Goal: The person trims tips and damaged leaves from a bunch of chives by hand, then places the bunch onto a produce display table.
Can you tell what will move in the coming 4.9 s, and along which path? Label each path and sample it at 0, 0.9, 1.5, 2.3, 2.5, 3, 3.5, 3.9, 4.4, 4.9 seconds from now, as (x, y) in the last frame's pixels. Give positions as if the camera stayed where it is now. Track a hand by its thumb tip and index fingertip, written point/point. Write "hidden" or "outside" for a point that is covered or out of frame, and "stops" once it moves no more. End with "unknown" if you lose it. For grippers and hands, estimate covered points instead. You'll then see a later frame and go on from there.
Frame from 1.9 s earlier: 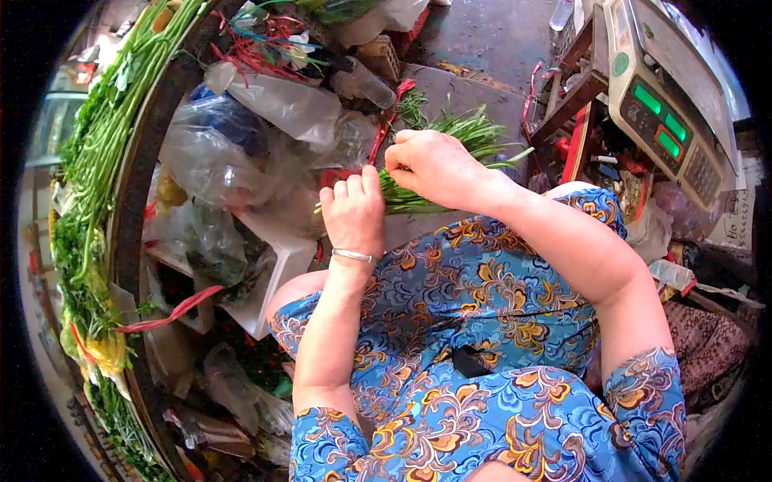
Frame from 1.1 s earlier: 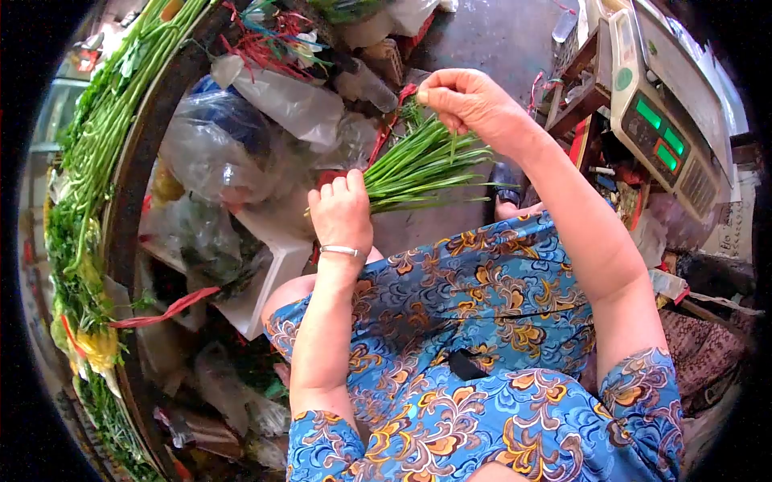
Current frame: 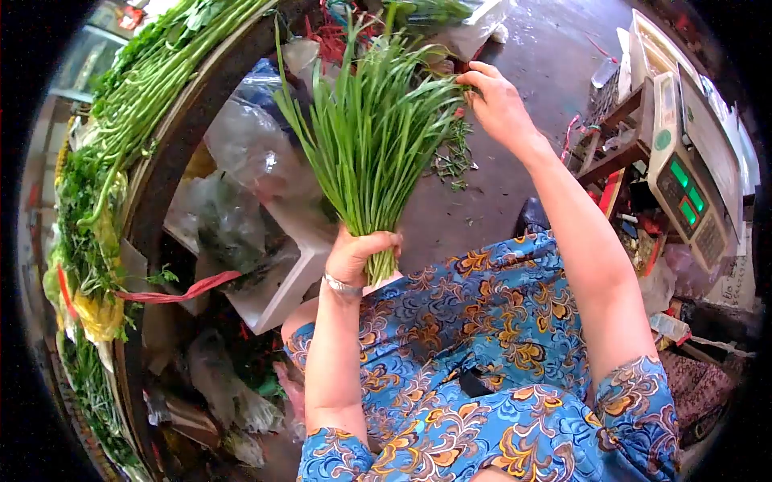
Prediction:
bunch of green chives: (365, 151) (378, 156) (408, 151) (408, 156) (403, 156) (400, 160) (401, 161) (390, 164) (387, 151) (439, 147)
left hand: (393, 236)/(393, 213) (411, 232)/(418, 199) (439, 221)/(441, 200) (440, 219)/(439, 200) (438, 214)/(434, 200) (432, 209)/(430, 194) (432, 210)/(429, 190) (421, 211)/(424, 200) (421, 219)/(424, 197) (456, 262)/(480, 245)
right hand: (471, 88)/(460, 77) (468, 140)/(457, 122) (434, 163)/(437, 146) (436, 167)/(440, 158) (436, 168)/(443, 164) (432, 182)/(430, 182) (431, 201)/(434, 192) (461, 123)/(455, 94) (430, 182)/(424, 174) (447, 225)/(396, 200)

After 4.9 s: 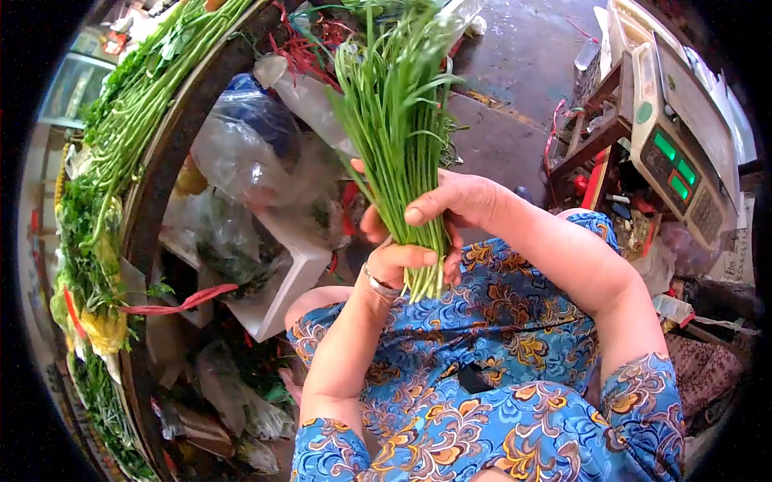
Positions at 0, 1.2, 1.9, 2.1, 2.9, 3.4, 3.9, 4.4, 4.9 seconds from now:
bunch of green chives: (401, 145) (390, 142) (394, 145) (391, 136) (386, 138) (393, 135) (394, 142) (381, 157) (411, 148)
left hand: (428, 256)/(455, 238) (417, 208)/(446, 185) (423, 209)/(426, 183) (407, 214)/(415, 185) (401, 202)/(402, 177) (395, 197)/(398, 176) (400, 199)/(404, 173) (407, 234)/(434, 202) (406, 197)/(431, 182)
right hand: (410, 220)/(363, 201) (408, 182)/(395, 146) (413, 182)/(399, 150) (423, 180)/(407, 153) (423, 183)/(407, 159) (426, 173)/(411, 154) (420, 179)/(404, 154) (419, 227)/(392, 182) (414, 189)/(404, 156)

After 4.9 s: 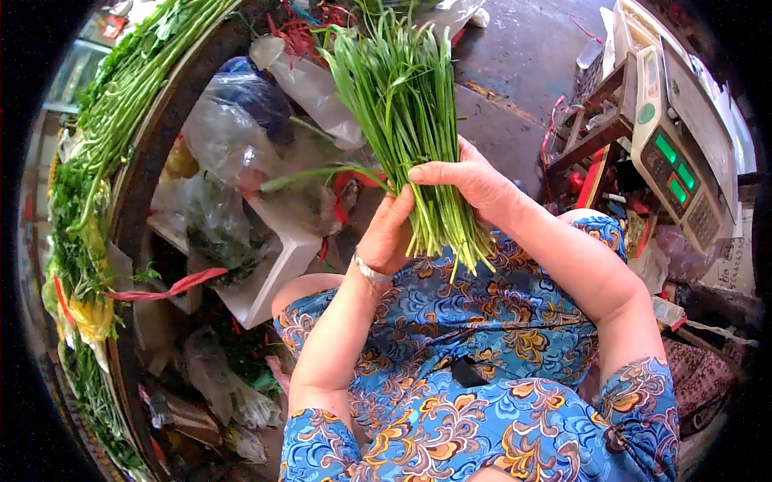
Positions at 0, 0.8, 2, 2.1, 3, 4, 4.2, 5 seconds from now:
bunch of green chives: (410, 133) (397, 148) (372, 146) (381, 147) (396, 161) (386, 167) (383, 167) (390, 174)
left hand: (403, 183)/(429, 169) (430, 237)/(451, 190) (420, 223)/(425, 184) (422, 223)/(426, 185) (430, 224)/(426, 207) (415, 228)/(418, 197) (414, 228)/(416, 199) (421, 228)/(424, 200)
right hand: (412, 174)/(403, 141) (415, 202)/(402, 160) (436, 149)/(442, 151) (444, 133)/(443, 129) (430, 166)/(432, 158) (429, 73)/(421, 54) (412, 94)/(408, 88) (394, 121)/(394, 125)

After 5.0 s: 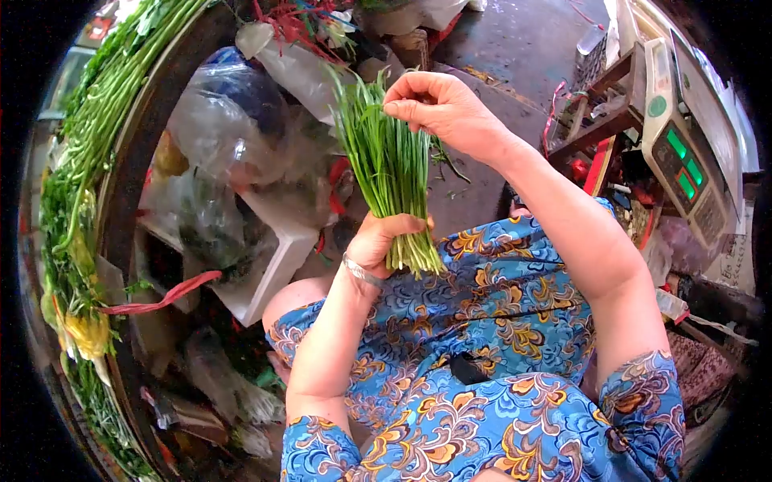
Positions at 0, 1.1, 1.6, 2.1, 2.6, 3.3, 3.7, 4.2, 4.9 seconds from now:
bunch of green chives: (386, 166) (373, 161) (378, 164) (379, 165) (373, 156) (363, 148) (366, 146) stops
left hand: (420, 225)/(423, 193) (408, 217)/(410, 185) (412, 220)/(414, 189) (408, 221)/(421, 186) (414, 228)/(426, 183) (404, 215)/(414, 183) (408, 221)/(417, 182) (414, 226)/(421, 187) (413, 219)/(418, 180)
right hand: (388, 109)/(389, 114) (408, 159)/(402, 152) (427, 82)/(430, 79) (444, 66)/(434, 53) (407, 114)/(418, 106) (412, 116)/(419, 126) (430, 97)/(441, 95) (420, 114)/(421, 104) (419, 124)/(414, 128)

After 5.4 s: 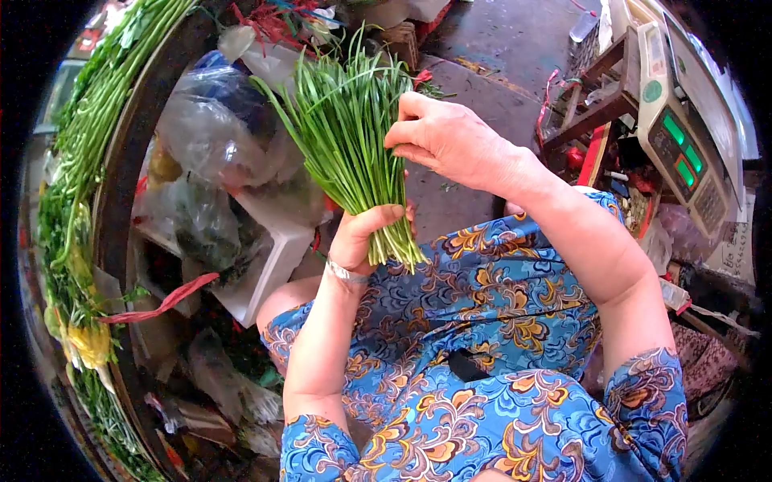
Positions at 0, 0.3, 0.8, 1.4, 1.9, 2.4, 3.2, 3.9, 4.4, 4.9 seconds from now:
left hand: (395, 212)/(401, 174) (392, 207)/(400, 179) (390, 209)/(396, 176) (400, 220)/(403, 182) (393, 215)/(397, 197) (393, 213)/(394, 176) (392, 210)/(391, 177) (396, 220)/(401, 185) (397, 216)/(398, 191) (387, 209)/(391, 183)
right hand: (402, 150)/(397, 141) (404, 158)/(409, 153) (419, 99)/(420, 93) (422, 79)/(420, 68) (416, 95)/(417, 90) (410, 127)/(393, 107) (405, 115)/(410, 107) (416, 83)/(414, 75) (403, 114)/(407, 117) (420, 119)/(422, 111)

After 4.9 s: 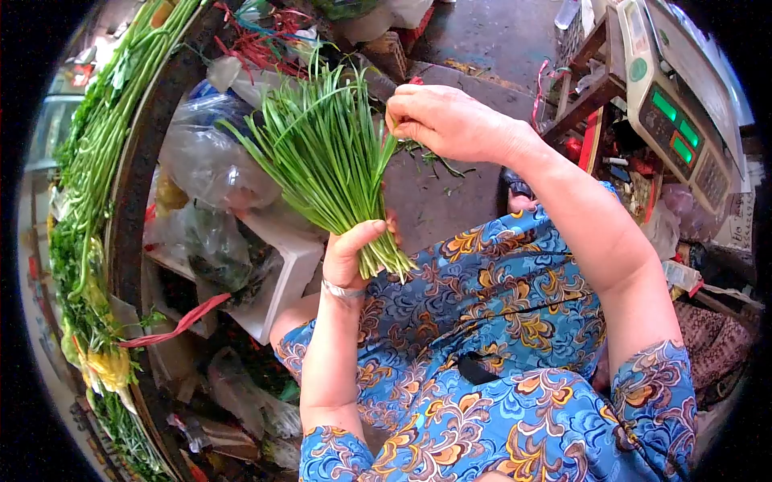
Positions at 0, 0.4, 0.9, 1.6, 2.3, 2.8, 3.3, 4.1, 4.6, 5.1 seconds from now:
left hand: (378, 223)/(382, 196) (376, 224)/(381, 202) (378, 230)/(381, 187) (369, 240)/(390, 188) (360, 228)/(377, 181) (368, 229)/(382, 182) (371, 228)/(380, 188) (394, 233)/(397, 207) (387, 224)/(388, 205) (386, 227)/(382, 196)
right hand: (399, 132)/(401, 124) (391, 129)/(398, 125) (415, 109)/(409, 98) (402, 108)/(391, 86) (396, 104)/(400, 103) (388, 110)/(380, 107) (395, 153)/(396, 145) (380, 124)/(391, 118) (388, 119)/(396, 127) (396, 117)/(405, 121)

